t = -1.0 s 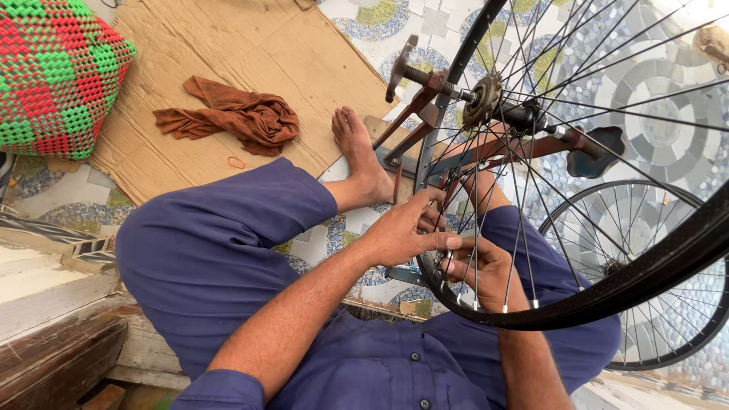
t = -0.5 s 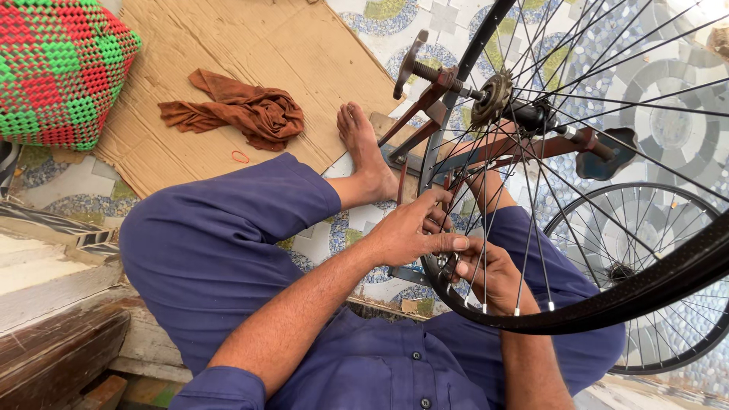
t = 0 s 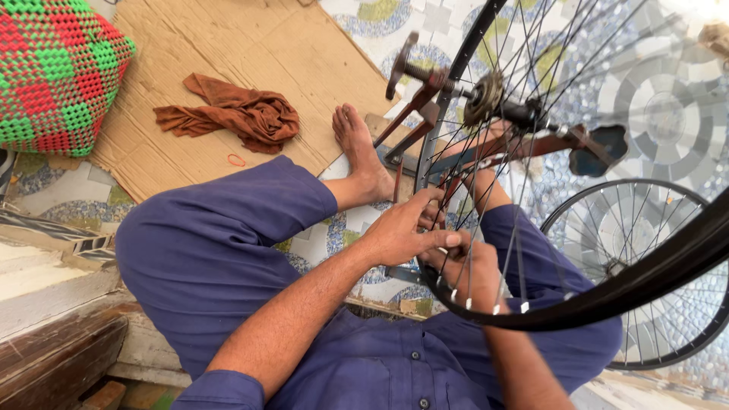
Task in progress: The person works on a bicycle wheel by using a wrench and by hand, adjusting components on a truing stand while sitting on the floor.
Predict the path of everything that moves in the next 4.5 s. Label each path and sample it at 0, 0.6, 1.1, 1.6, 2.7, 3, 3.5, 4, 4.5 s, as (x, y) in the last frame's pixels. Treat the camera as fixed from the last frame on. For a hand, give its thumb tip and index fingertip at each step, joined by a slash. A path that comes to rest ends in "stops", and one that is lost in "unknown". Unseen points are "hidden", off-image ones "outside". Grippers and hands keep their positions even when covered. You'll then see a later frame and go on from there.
small round silver spoke wrench: (460, 256) (477, 246) (441, 254) (445, 269) (439, 261) (438, 257) (451, 269) (458, 273) (466, 278)
left hand: (459, 240)/(445, 197) (452, 232)/(442, 193) (455, 236)/(441, 199) (464, 246)/(448, 205) (458, 233)/(441, 189) (459, 234)/(443, 191) (464, 236)/(447, 196) (458, 240)/(445, 195) (453, 223)/(456, 210)
right hand: (427, 256)/(435, 247) (475, 253)/(475, 235) (448, 256)/(443, 240) (450, 261)/(446, 246) (443, 254)/(443, 239) (451, 264)/(439, 243) (462, 277)/(442, 258) (425, 257)/(440, 256) (489, 285)/(467, 257)

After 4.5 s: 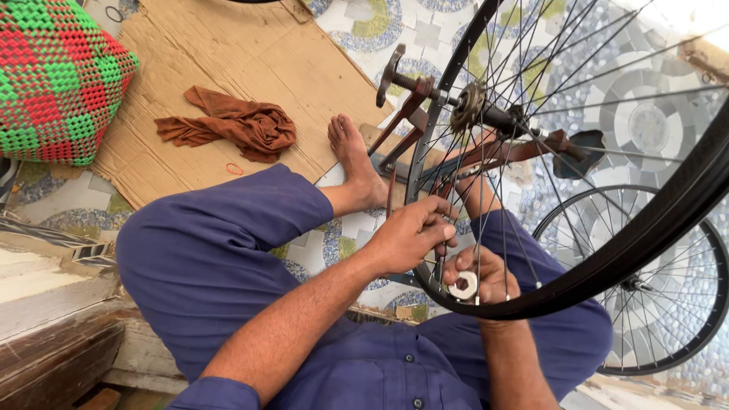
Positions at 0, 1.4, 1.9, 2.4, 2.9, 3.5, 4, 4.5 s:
black spoked bicycle wheel with sprocket: (501, 120) (505, 126) (508, 120) (501, 127) (506, 125) (501, 122) (503, 129) (485, 129)
small round silver spoke wrench: (462, 285) (435, 263) (443, 287) (438, 277) (433, 268) (428, 261) (428, 280) (416, 256)
left hand: (449, 231)/(452, 220) (440, 229)/(440, 216) (441, 244)/(440, 231) (447, 276)/(433, 247) (430, 260)/(439, 253) (427, 255)/(429, 238) (422, 284)/(437, 280) (413, 252)/(410, 238)
right hand: (485, 290)/(464, 264) (437, 270)/(437, 250) (435, 267)/(435, 247) (430, 295)/(438, 279) (432, 302)/(442, 288) (446, 308)/(449, 292) (442, 322)/(449, 302) (429, 315)/(434, 298)

